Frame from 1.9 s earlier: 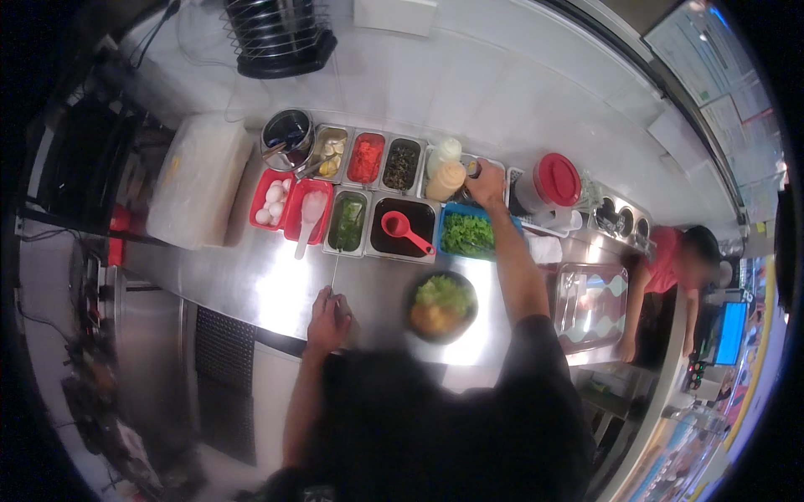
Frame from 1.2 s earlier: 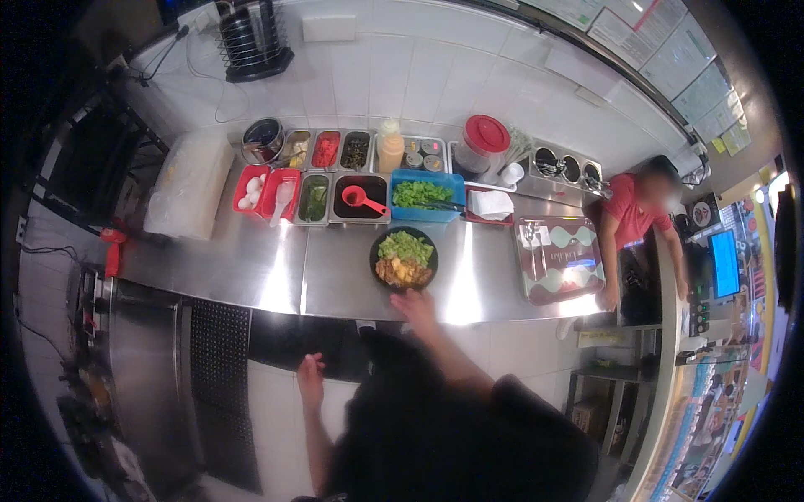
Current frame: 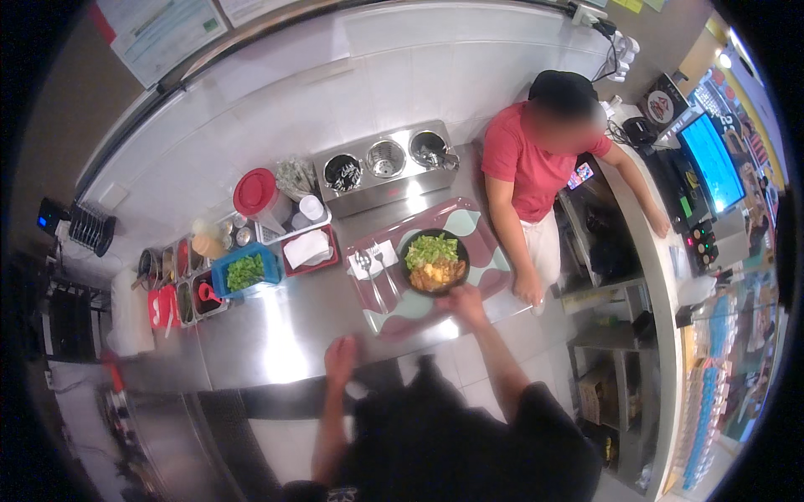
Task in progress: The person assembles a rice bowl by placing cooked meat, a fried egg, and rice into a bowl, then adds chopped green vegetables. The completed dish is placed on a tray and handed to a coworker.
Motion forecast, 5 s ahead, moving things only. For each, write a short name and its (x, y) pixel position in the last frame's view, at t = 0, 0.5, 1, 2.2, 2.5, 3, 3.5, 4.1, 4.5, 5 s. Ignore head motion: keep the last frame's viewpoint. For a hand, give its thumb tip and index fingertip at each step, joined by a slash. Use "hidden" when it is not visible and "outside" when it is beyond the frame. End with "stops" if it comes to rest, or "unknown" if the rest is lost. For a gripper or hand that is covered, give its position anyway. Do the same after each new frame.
black bowl of rice, meat and greens: (435, 261) (435, 260) (431, 262) (415, 311) (442, 360) (506, 460) outside outside outside outside
maroon and green patterned serving tray: (425, 269) (425, 269) (428, 268) (409, 322) (431, 374) (501, 471) outside outside outside outside
left hand: (350, 339)/(351, 339) (372, 319)/(363, 320) (369, 322)/(366, 326) (335, 332)/(336, 343) (346, 348)/(344, 357) (445, 424)/(444, 419) (523, 481)/(523, 485) (530, 494)/(531, 493) outside outside
right hand: (453, 289)/(448, 284) (426, 291)/(428, 288) (464, 310)/(476, 308) (424, 373)/(429, 365) (432, 422)/(441, 411) (467, 499)/(470, 496) outside outside outside outside

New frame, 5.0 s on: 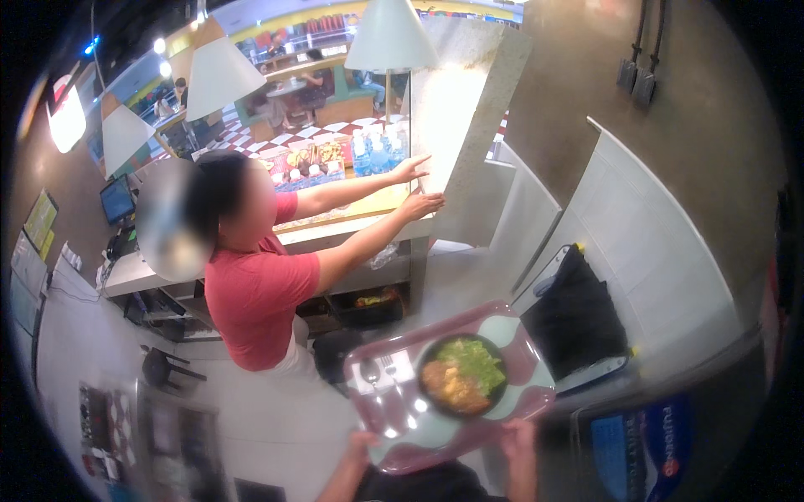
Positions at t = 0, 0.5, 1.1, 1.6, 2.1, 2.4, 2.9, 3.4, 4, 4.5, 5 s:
black bowl of rice, meat and greens: (462, 375) (492, 348) (521, 300) (533, 255) (535, 217) (532, 210) (500, 204) (492, 175) (478, 156) (461, 141) (462, 132)
maroon and green patterned serving tray: (450, 387) (476, 365) (500, 319) (517, 277) (523, 239) (521, 230) (492, 223) (485, 191) (473, 171) (457, 155) (454, 150)
left hand: (369, 441)/(379, 425) (393, 428)/(409, 418) (419, 367)/(421, 368) (449, 313)/(452, 308) (463, 291)/(462, 290) (462, 279)/(461, 278) (439, 263)/(445, 262) (433, 234)/(444, 241) (438, 216)/(429, 208) stops
right hand: (507, 427)/(507, 411) (537, 403)/(537, 380) (581, 379)/(563, 349) (563, 337)/(551, 328) (592, 276)/(571, 268) (566, 253)/(562, 251) (530, 244)/(530, 243) (513, 223)/(512, 226) (499, 197)/(499, 200) (480, 174)/(479, 178) (479, 172)/(476, 177)

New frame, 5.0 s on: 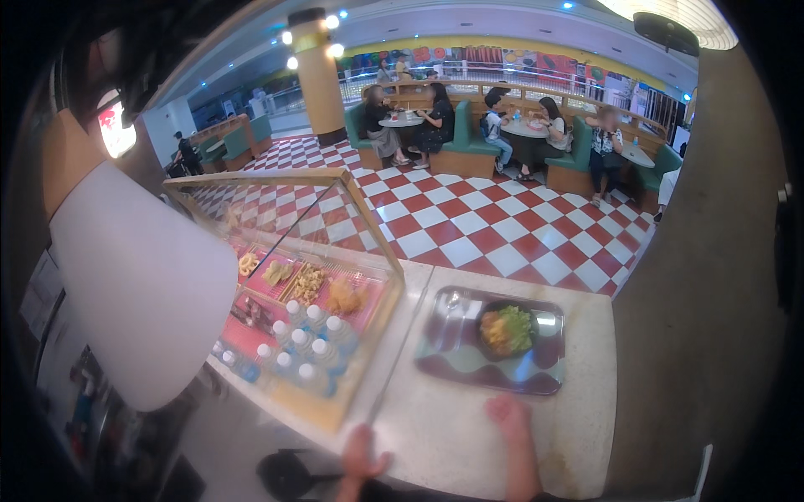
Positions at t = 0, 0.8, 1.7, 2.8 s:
right hand: (506, 395)/(499, 398) (535, 434)/(547, 429) (529, 436)/(547, 427) (646, 493)/(709, 341)

